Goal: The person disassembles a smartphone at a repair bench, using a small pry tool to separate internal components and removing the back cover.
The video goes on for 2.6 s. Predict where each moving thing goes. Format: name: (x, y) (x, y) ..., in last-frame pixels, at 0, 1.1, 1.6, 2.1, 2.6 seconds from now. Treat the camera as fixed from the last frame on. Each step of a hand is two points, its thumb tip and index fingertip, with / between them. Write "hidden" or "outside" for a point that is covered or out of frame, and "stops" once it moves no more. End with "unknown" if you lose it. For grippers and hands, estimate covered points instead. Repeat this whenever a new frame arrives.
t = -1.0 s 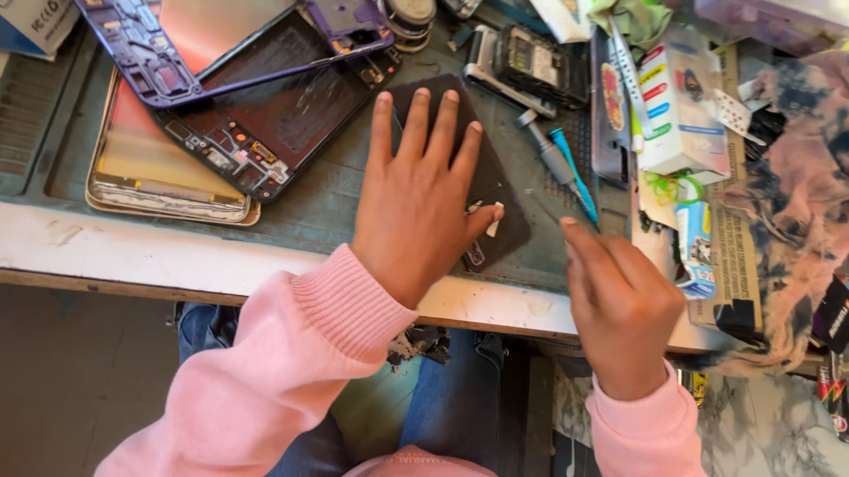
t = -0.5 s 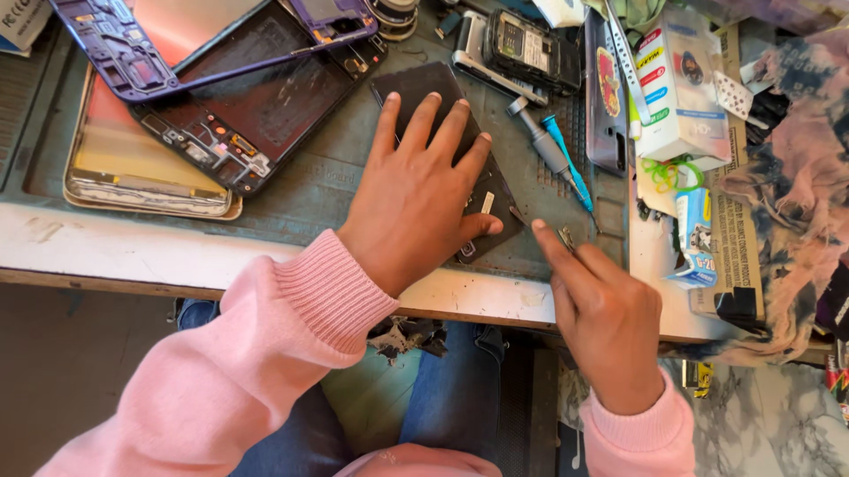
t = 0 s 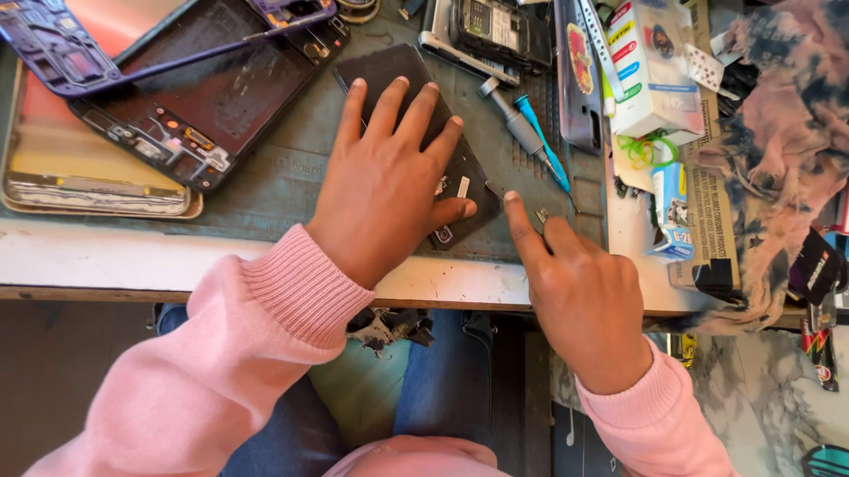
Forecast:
thin metal pry tool: (497, 193) (481, 169) (474, 149) (484, 175) (508, 310)
left hand: (467, 210)/(455, 119) (467, 212)/(447, 111) (465, 211)/(437, 95) (465, 210)/(433, 89) (473, 182)/(430, 106)
right hand: (552, 257)/(514, 198) (523, 229)/(496, 166) (524, 217)/(496, 156) (526, 244)/(501, 178) (516, 334)/(527, 295)

